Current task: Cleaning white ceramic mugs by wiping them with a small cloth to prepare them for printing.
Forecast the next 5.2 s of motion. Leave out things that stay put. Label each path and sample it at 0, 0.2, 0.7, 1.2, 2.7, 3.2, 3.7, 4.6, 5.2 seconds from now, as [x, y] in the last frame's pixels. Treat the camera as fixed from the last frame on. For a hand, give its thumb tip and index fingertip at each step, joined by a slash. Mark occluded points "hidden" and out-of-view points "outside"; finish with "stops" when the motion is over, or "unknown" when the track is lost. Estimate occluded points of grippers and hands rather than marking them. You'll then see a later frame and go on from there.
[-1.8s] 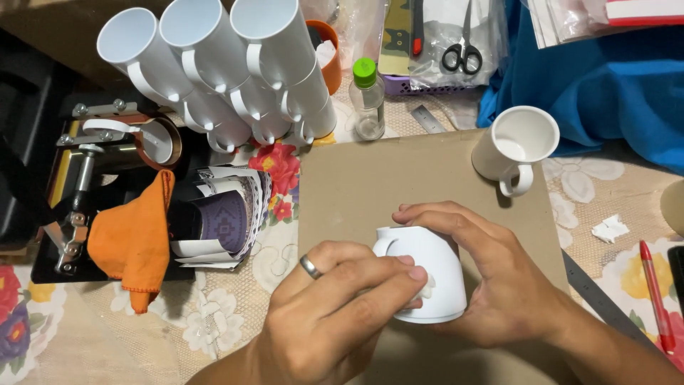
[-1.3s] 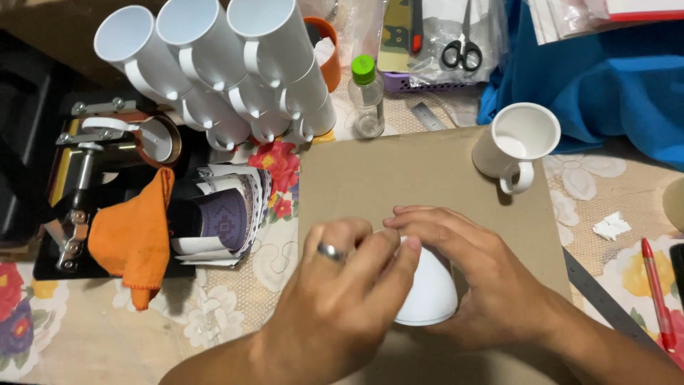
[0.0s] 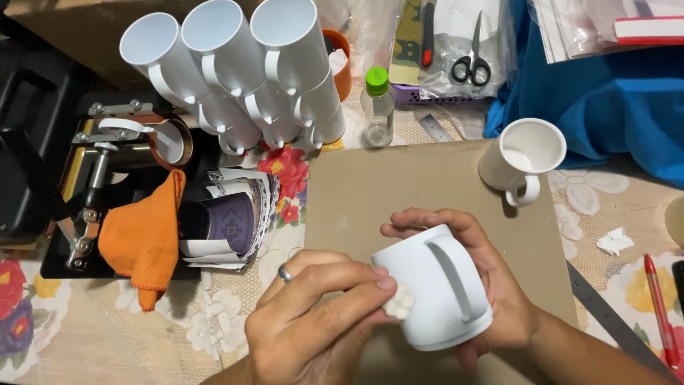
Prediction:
white mug: [433, 289] [440, 291] [438, 293] [439, 289] [434, 296] [430, 291] [451, 267] [446, 286] [439, 299]
small white cloth wad: [399, 303] hidden hidden hidden hidden [376, 236] [358, 267] [421, 279] [372, 270]
left hand: [398, 303]/[388, 282] [396, 293]/[421, 281] [400, 322]/[418, 282] [447, 340]/[424, 328] [399, 283]/[405, 259] [368, 250]/[370, 231] [353, 273]/[353, 260] [416, 292]/[413, 271] [412, 334]/[417, 296]
right hand: [483, 365]/[431, 223] [497, 375]/[432, 228] [483, 369]/[430, 231] [472, 349]/[440, 234] [463, 377]/[427, 243] [478, 368]/[433, 233] [484, 355]/[460, 207] [452, 362]/[452, 232] [444, 369]/[437, 246]

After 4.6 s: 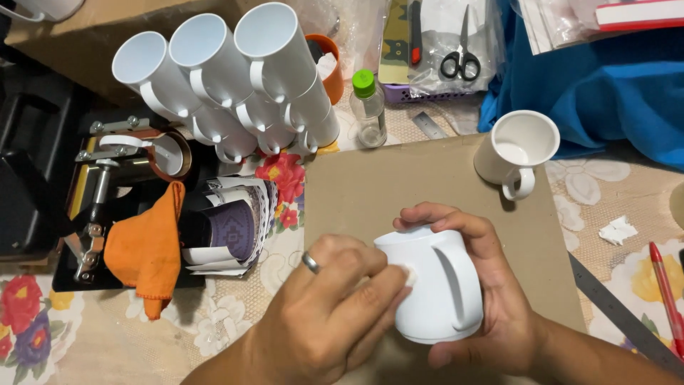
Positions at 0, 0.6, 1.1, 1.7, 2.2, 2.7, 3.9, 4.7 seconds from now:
white mug: [433, 284] [427, 297] [429, 303] [430, 296] [430, 271] [425, 259] [328, 201] [333, 158]
small white cloth wad: [409, 278] [358, 272] [310, 267] [331, 280] [349, 266] hidden [408, 303] [408, 303]
left hand: [401, 292]/[398, 271] [397, 333]/[404, 296] [299, 261]/[296, 254] [321, 285]/[322, 268] [347, 266]/[351, 257] [349, 287]/[311, 273] [290, 237]/[259, 243] [287, 162]/[299, 186]
right hand: [440, 359]/[439, 230] [432, 366]/[425, 245] [455, 375]/[430, 240] [464, 378]/[439, 236] [404, 350]/[444, 220] [393, 332]/[442, 200] [397, 278]/[396, 191] [397, 236]/[401, 211]

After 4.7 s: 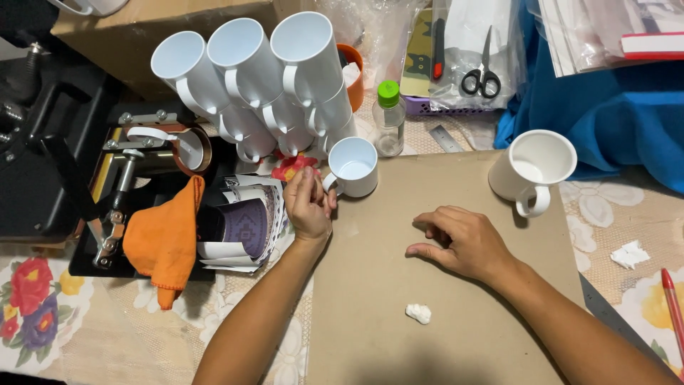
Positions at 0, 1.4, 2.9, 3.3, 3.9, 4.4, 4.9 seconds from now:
white mug: [353, 167] [374, 143] [382, 123] stops
clear bottle with green cap: [389, 120] [444, 117] stops
white mug: hidden hidden hidden hidden hidden outside [423, 213]
purple printed transfer paper: hidden hidden hidden hidden hidden [309, 21] [421, 288]
left hand: [306, 168]/[316, 192] [341, 154]/[347, 173] [87, 17]/[44, 28] unknown
right hand: [409, 247]/[415, 223] [438, 129]/[465, 91] [424, 242]/[425, 225] [426, 243]/[427, 222] [426, 243]/[427, 224] [433, 238]/[434, 221] [492, 254]/[471, 225]

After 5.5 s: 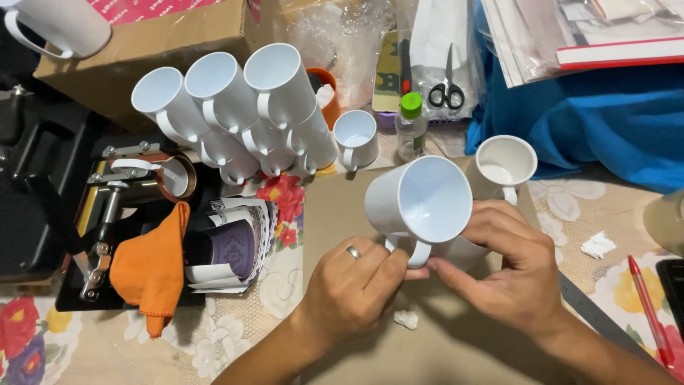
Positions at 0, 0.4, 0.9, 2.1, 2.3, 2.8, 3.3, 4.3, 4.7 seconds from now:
white mug: [418, 203] [421, 208] [423, 207] [404, 223] [406, 225] [429, 234] [429, 229] [428, 234] [416, 231]
purple printed transfer paper: [462, 253] [473, 249] [464, 257] [497, 250] [478, 250] [471, 283] [468, 281] [476, 278] [469, 277]
left hand: [423, 267]/[404, 255] [436, 274]/[414, 265] [432, 269]/[406, 275] [376, 261]/[371, 271] [401, 283]/[397, 289] [434, 316]/[416, 307] [430, 289]/[422, 295] [439, 311]/[426, 302] [426, 291]/[408, 298]
right hand: [427, 258]/[448, 235] [441, 249]/[452, 243] [432, 256]/[446, 253] [465, 299]/[484, 298] [466, 307]/[481, 297] [449, 298]/[456, 287] [443, 292]/[451, 289] [443, 281]/[451, 275] [444, 294]/[462, 288]

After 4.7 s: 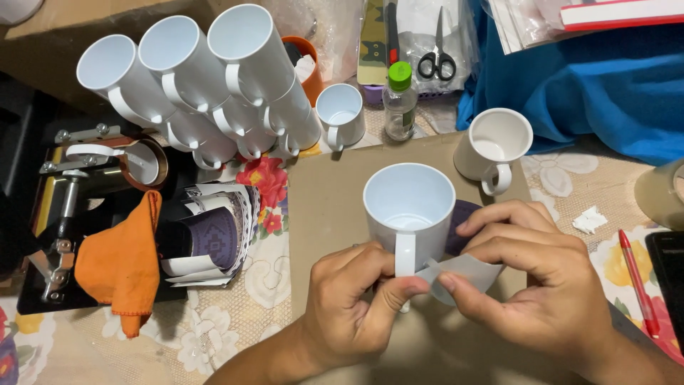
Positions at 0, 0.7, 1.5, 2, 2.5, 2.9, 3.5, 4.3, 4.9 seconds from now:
white mug: [409, 216] [408, 208] [420, 223] [410, 229] [412, 230] [405, 238] [389, 284] [415, 268] [408, 252]
purple printed transfer paper: [466, 262] [473, 246] [471, 268] [474, 246] [508, 240] [573, 219] [494, 261] [464, 302] [458, 290]
left hand: [421, 281]/[402, 288] [426, 275]/[411, 286] [433, 295]/[409, 301] [405, 278]/[390, 291] [402, 278]/[389, 289] [422, 303]/[398, 288] [376, 295]/[389, 273] [406, 321]/[427, 301] [405, 318]/[426, 275]
right hand: [439, 281]/[458, 274] [435, 287]/[463, 291] [439, 273]/[461, 275] [448, 296]/[477, 293] [478, 290]/[511, 290] [558, 245]/[586, 239] [506, 326]/[505, 323] [441, 310]/[452, 316] [437, 286]/[447, 297]

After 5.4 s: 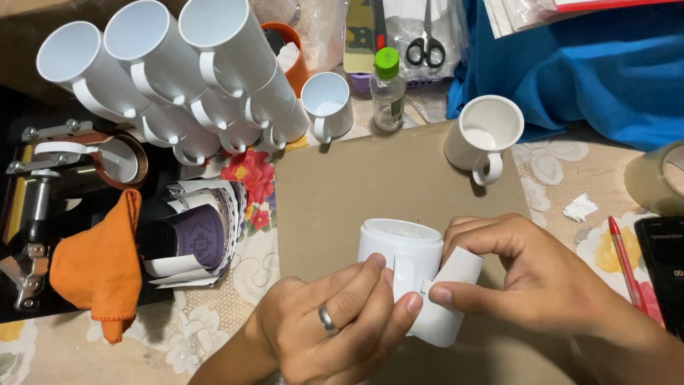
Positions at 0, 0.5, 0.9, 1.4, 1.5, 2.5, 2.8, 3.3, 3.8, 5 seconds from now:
white mug: [400, 263] [393, 251] [394, 252] [402, 261] [403, 262] [398, 268] [401, 272] [400, 260] [399, 276] [348, 222]
purple printed transfer paper: [447, 294] [450, 277] [451, 296] [456, 299] [453, 295] [464, 303] [459, 305] [458, 295] [490, 293] [497, 206]
left hand: [394, 327]/[412, 296] [408, 321]/[420, 293] [407, 303]/[415, 288] [401, 310]/[415, 303] [403, 309]/[419, 308] [390, 308]/[406, 297] [401, 305]/[411, 305] [418, 310]/[427, 300] [382, 298]/[393, 301] [301, 220]/[304, 219]
right hand: [431, 292]/[436, 299] [420, 275]/[426, 278] [436, 295]/[445, 305] [441, 297]/[451, 306] [434, 289]/[439, 301] [454, 317]/[460, 312] [440, 311]/[457, 317] [428, 294]/[445, 307] [476, 304]/[502, 303] [519, 255]/[523, 229]

